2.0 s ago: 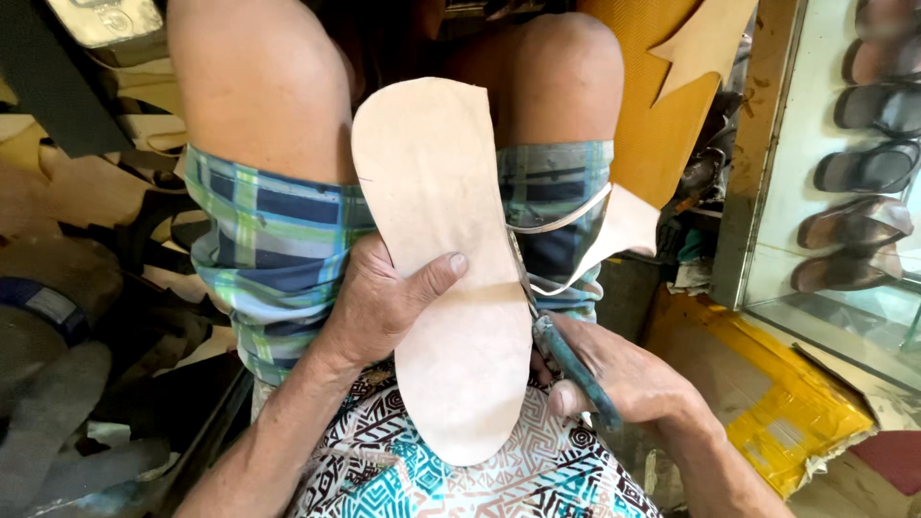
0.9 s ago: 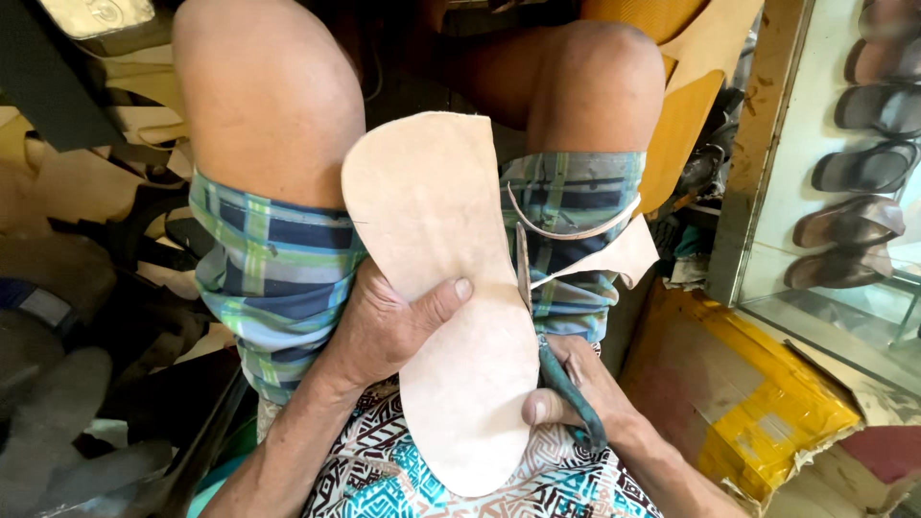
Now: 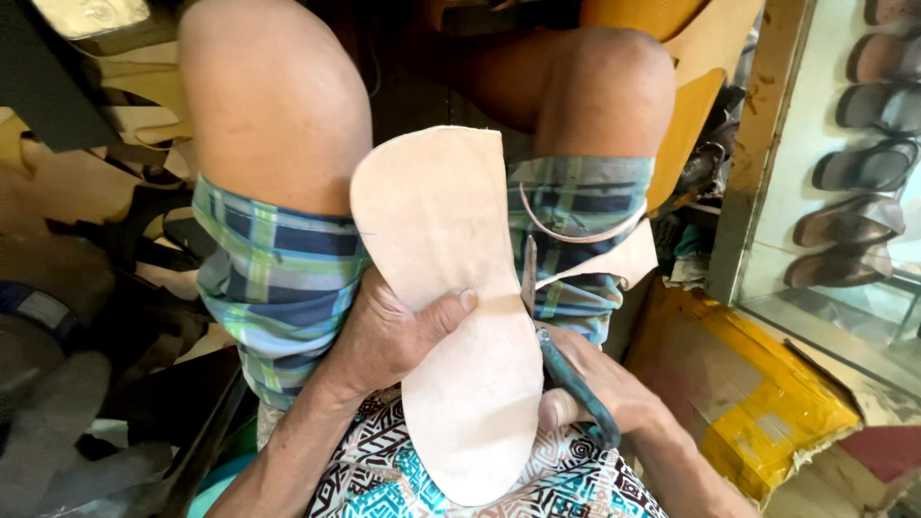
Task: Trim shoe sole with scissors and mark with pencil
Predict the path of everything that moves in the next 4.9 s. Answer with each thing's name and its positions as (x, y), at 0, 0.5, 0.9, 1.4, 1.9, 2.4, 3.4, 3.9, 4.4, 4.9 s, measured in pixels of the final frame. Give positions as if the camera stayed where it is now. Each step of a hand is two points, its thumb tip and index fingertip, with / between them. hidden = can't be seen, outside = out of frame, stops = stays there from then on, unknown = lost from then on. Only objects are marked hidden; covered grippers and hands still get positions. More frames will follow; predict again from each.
beige leather shoe sole: (456, 309) (457, 309) (456, 312) (453, 309) (451, 306) (456, 308) (449, 258) (455, 222) (457, 254) (457, 319)
teal-handled scissors: (541, 335) (544, 329) (543, 335) (540, 325) (536, 317) (538, 309) (539, 278) (549, 227) (547, 257) (526, 319)
left hand: (469, 298)/(465, 238) (472, 297)/(463, 231) (469, 299)/(464, 236) (465, 294)/(455, 225) (466, 293)/(458, 228) (468, 296)/(453, 226) (481, 258)/(481, 197) (466, 139)/(492, 90) (444, 90)/(447, 35) (468, 192)/(448, 121)
right hand: (544, 405)/(477, 335) (548, 400)/(475, 328) (549, 402)/(493, 367) (541, 393)/(478, 354) (532, 378)/(520, 368) (537, 370)/(540, 358) (560, 344)/(505, 264) (601, 304)/(503, 186) (626, 309)/(526, 364) (536, 399)/(509, 375)

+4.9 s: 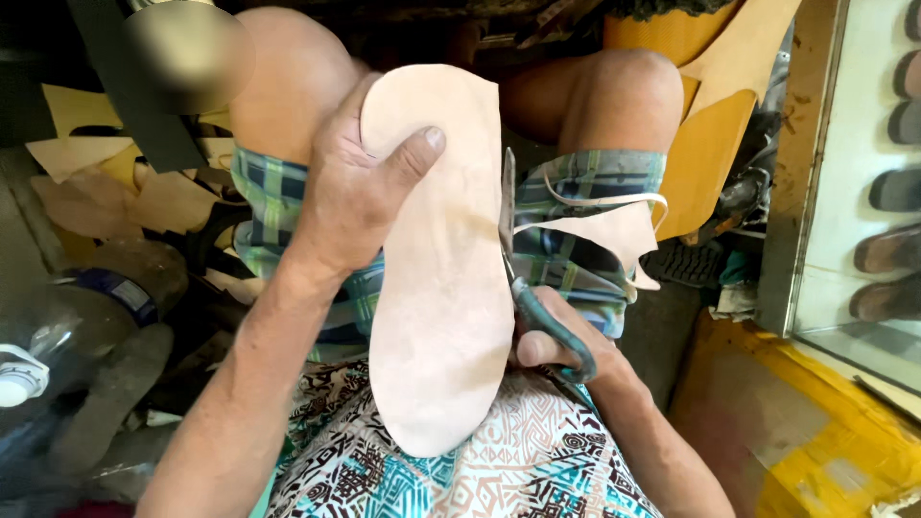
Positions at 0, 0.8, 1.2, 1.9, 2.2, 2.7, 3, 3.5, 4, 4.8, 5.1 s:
teal-handled scissors: (517, 282) (511, 266) (514, 263) (511, 263) (509, 275) (509, 274) (510, 260) (509, 265) (508, 269) (510, 237) (506, 244)
left hand: (443, 135)/(433, 86) (438, 149)/(435, 112) (443, 158)/(437, 145) (441, 165)/(422, 168) (437, 168)/(418, 172) (438, 174)/(414, 178) (442, 174)/(426, 174) (443, 173)/(427, 173) (440, 174)/(424, 175) (450, 173)/(440, 162) (440, 176)/(433, 164)
right hand: (518, 349)/(505, 343) (494, 321)/(462, 302) (509, 318)/(449, 278) (507, 309)/(451, 272) (494, 325)/(477, 321) (490, 329)/(474, 316) (505, 309)/(444, 266) (502, 311)/(463, 296) (498, 318)/(470, 308) (455, 305)/(445, 260) (465, 298)/(468, 283)

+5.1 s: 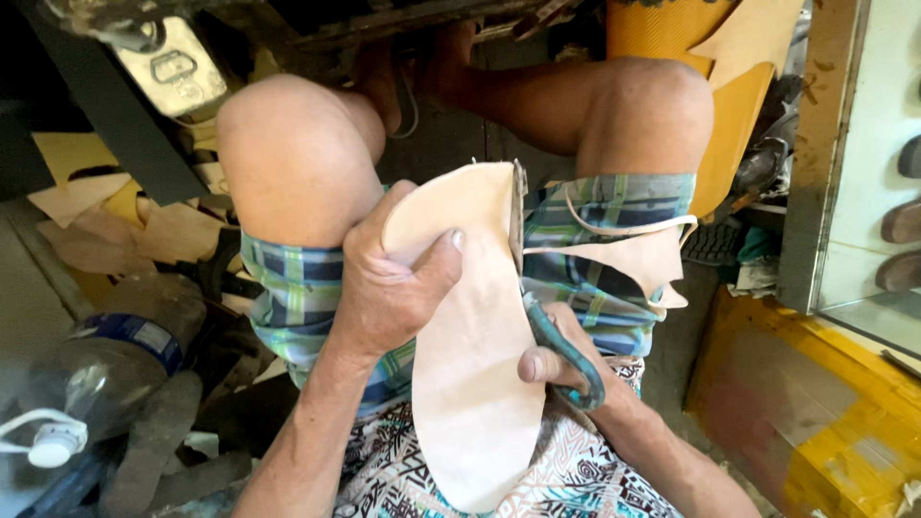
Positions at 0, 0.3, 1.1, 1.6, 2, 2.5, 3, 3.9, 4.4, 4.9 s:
beige leather shoe sole: (471, 328) (474, 326) (470, 332) (475, 326) (473, 342) (474, 345) (468, 320) (487, 326) (480, 318) (484, 311)
teal-handled scissors: (528, 299) (529, 289) (527, 296) (534, 284) (529, 290) (521, 321) (530, 305) (540, 303) (537, 294) (539, 285)
left hand: (454, 237)/(445, 226) (456, 235)/(448, 226) (454, 236)/(450, 223) (422, 194)/(467, 166) (461, 192)/(457, 221) (440, 188)/(444, 184) (445, 197)/(444, 195) (475, 214)/(464, 226) (467, 212)/(455, 223) (472, 207)/(457, 219)
right hand: (491, 366)/(491, 339) (496, 371)/(490, 342) (495, 373)/(472, 339) (523, 366)/(477, 327) (528, 373)/(467, 332) (530, 399)/(484, 360) (523, 387)/(518, 335) (518, 359)/(508, 335) (526, 354)/(484, 296) (527, 349)/(483, 292)

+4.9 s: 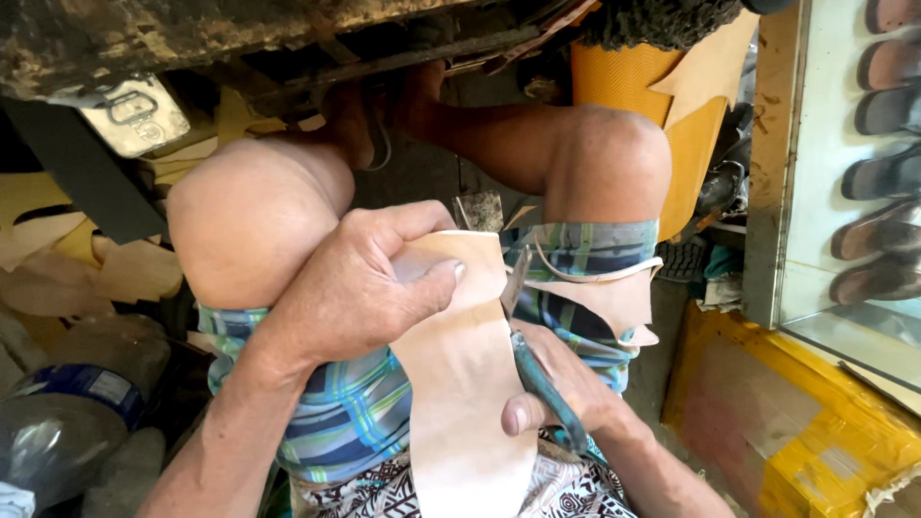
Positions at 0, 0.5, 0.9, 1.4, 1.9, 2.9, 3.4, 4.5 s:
teal-handled scissors: (517, 340) (513, 338) (508, 337) (507, 336) (505, 326) (506, 313) (510, 315) (530, 296)
left hand: (447, 269)/(432, 282) (443, 277)/(424, 285) (437, 272)/(415, 278) (437, 274)/(412, 282) (438, 271)/(404, 278) (440, 279)/(416, 279) (445, 284)/(421, 285) (411, 302)/(452, 275)
right hand: (507, 415)/(461, 342) (504, 411)/(458, 345) (493, 404)/(470, 369) (486, 399)/(500, 376) (484, 388)/(472, 355) (492, 383)/(459, 323) (504, 382)/(460, 322) (527, 401)/(526, 409)

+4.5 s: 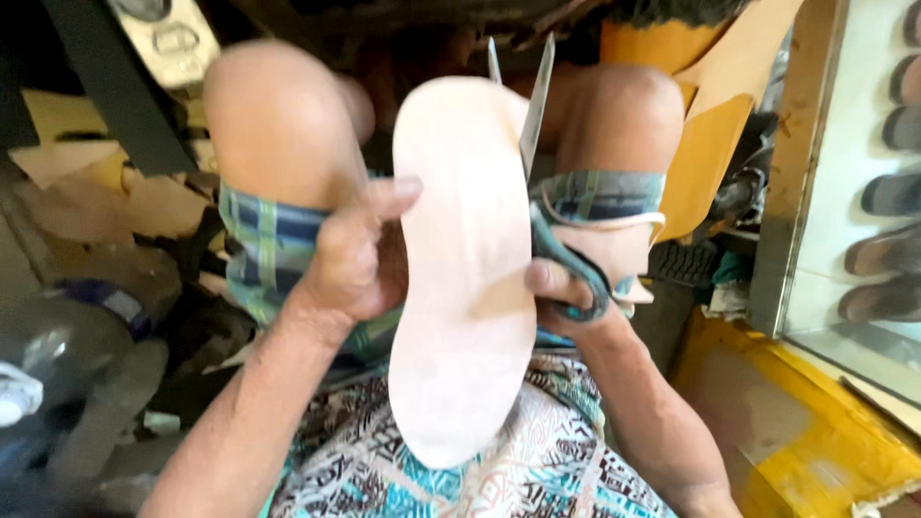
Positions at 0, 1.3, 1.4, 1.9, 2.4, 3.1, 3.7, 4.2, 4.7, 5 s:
beige leather shoe sole: (463, 266) (414, 228) (416, 227) (408, 217) (407, 218) (418, 266) (409, 259) (424, 263) (440, 274) (441, 276)
teal-handled scissors: (535, 213) (524, 335) (523, 335) (524, 321) (530, 293) (501, 262) (528, 315) (517, 271) (518, 236) (522, 239)
left hand: (423, 191)/(464, 180) (431, 220)/(427, 181) (431, 217)/(427, 177) (428, 211)/(418, 167) (435, 223)/(432, 189) (391, 243)/(488, 204) (382, 184)/(473, 193) (407, 193)/(482, 196) (447, 200)/(505, 250) (471, 208)/(509, 223)
right hand: (521, 307)/(519, 326) (520, 404)/(498, 375) (512, 403)/(494, 365) (505, 385)/(512, 359) (498, 364)/(505, 345) (457, 346)/(475, 350) (534, 387)/(522, 369) (509, 333)/(505, 319) (501, 307)/(519, 265) (503, 306)/(516, 267)

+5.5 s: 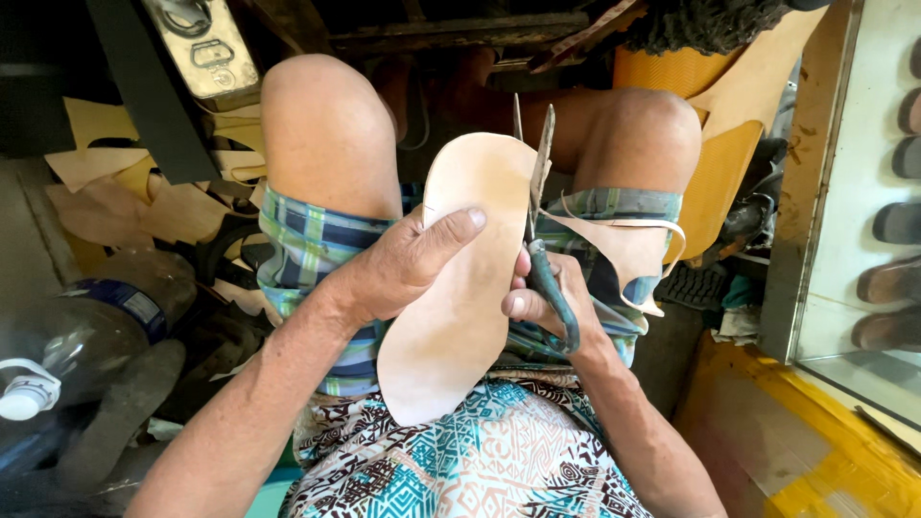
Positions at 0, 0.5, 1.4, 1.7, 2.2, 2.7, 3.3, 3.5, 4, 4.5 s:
beige leather shoe sole: (460, 276) (465, 279) (472, 284) (466, 281) (466, 285) (471, 284) (474, 291) (476, 292) (477, 289) (481, 276)
teal-handled scissors: (534, 245) (538, 244) (548, 243) (541, 241) (548, 241) (555, 239) (551, 239) (561, 241) (564, 235) (553, 233)
left hand: (496, 220)/(523, 239) (506, 220)/(523, 251) (515, 233)/(534, 261) (509, 227)/(522, 254) (511, 231)/(524, 265) (509, 238)/(527, 270) (502, 243)/(523, 251) (516, 260)/(541, 260) (514, 245)/(535, 280) (483, 205)/(559, 208)
right hand: (505, 299)/(523, 289) (506, 297)/(519, 284) (512, 307)/(520, 285) (512, 289)/(529, 286) (508, 298)/(522, 290) (511, 302)/(521, 286) (513, 304)/(520, 289) (515, 303)/(528, 284) (545, 295)/(557, 275) (521, 305)/(534, 286)

